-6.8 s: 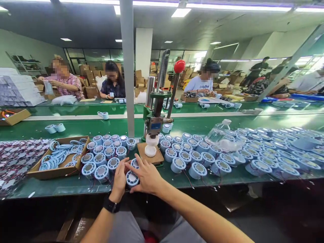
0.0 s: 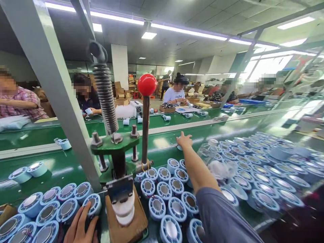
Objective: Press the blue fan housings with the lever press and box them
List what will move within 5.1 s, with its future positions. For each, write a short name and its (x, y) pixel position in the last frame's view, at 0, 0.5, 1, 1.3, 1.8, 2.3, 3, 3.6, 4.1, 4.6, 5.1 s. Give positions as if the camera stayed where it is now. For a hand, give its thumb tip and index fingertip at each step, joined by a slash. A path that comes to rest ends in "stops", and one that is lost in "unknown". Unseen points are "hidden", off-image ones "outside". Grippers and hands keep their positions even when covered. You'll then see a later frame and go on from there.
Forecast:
blue fan housing: (180, 146) (167, 184) outside outside outside outside outside outside outside outside outside
left hand: (93, 229)/(98, 216) outside/(94, 227) outside outside outside outside outside outside outside outside outside

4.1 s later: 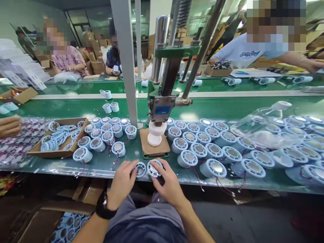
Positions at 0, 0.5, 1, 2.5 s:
blue fan housing: (155, 168) (160, 172) (147, 170) (147, 169)
blue plastic grille ring: (140, 169) (137, 165) (147, 167) (147, 167)
left hand: (135, 169)/(139, 164) (139, 172)/(138, 154) (145, 173)/(143, 152) (147, 173)/(144, 158)
right hand: (155, 176)/(149, 163) (159, 178)/(155, 166) (150, 174)/(153, 156) (149, 175)/(148, 158)

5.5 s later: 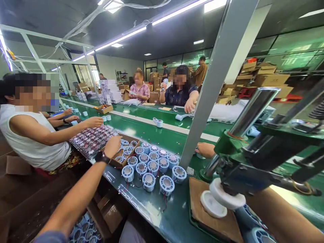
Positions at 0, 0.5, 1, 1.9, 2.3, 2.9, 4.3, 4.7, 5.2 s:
blue fan housing: hidden hidden outside outside (199, 236) outside (204, 195) (209, 194) (221, 199)
blue fan housing: hidden hidden outside (180, 205) stops
blue plastic grille ring: hidden hidden (171, 201) (164, 210) (173, 238) (175, 227) (204, 191) (209, 190) hidden
left hand: (123, 143)/(126, 141) (141, 162)/(143, 162) (167, 196)/(173, 190) (167, 216)/(166, 201) outside/(180, 224) (176, 235)/(178, 210) (213, 208)/(206, 186) (225, 210)/(215, 184) (237, 220)/(229, 191)

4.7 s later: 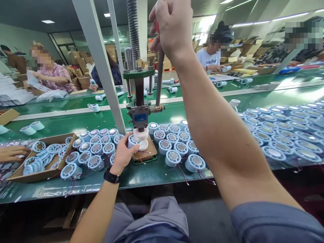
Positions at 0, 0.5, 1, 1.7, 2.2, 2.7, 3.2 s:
press lever with red knob: (158, 24) (161, 21) (220, 116) (162, 27) stops
blue fan housing: (134, 142) (140, 140) (141, 142) (92, 188) (122, 157) stops
blue fan housing: (114, 159) (114, 159) (114, 159) (117, 161) (142, 176) (141, 177) (142, 173)
blue plastic grille ring: (134, 139) hidden hidden (92, 186) (122, 155) stops
left hand: (140, 144)/(136, 133) (147, 145)/(143, 133) (146, 143)/(132, 129) (96, 189)/(91, 178) (94, 163)/(96, 154) (52, 140)/(48, 141) (109, 178)/(117, 177)
right hand: outside/(155, 22) outside/(157, 14) (185, 90)/(181, 75) (116, 172)/(110, 165) (138, 182)/(137, 178) (137, 181)/(137, 175) (143, 181)/(138, 175)

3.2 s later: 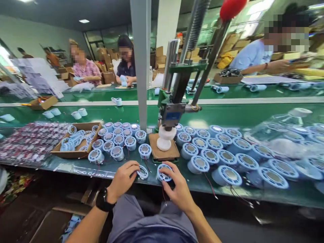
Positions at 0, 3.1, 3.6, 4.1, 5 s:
blue fan housing: (164, 173) hidden hidden (137, 166) (135, 167)
blue plastic grille ring: hidden outside outside outside (81, 135)
blue plastic grille ring: (142, 173) hidden hidden (136, 164) (135, 165)
right hand: (165, 181)/(160, 174) (226, 241)/outside unknown

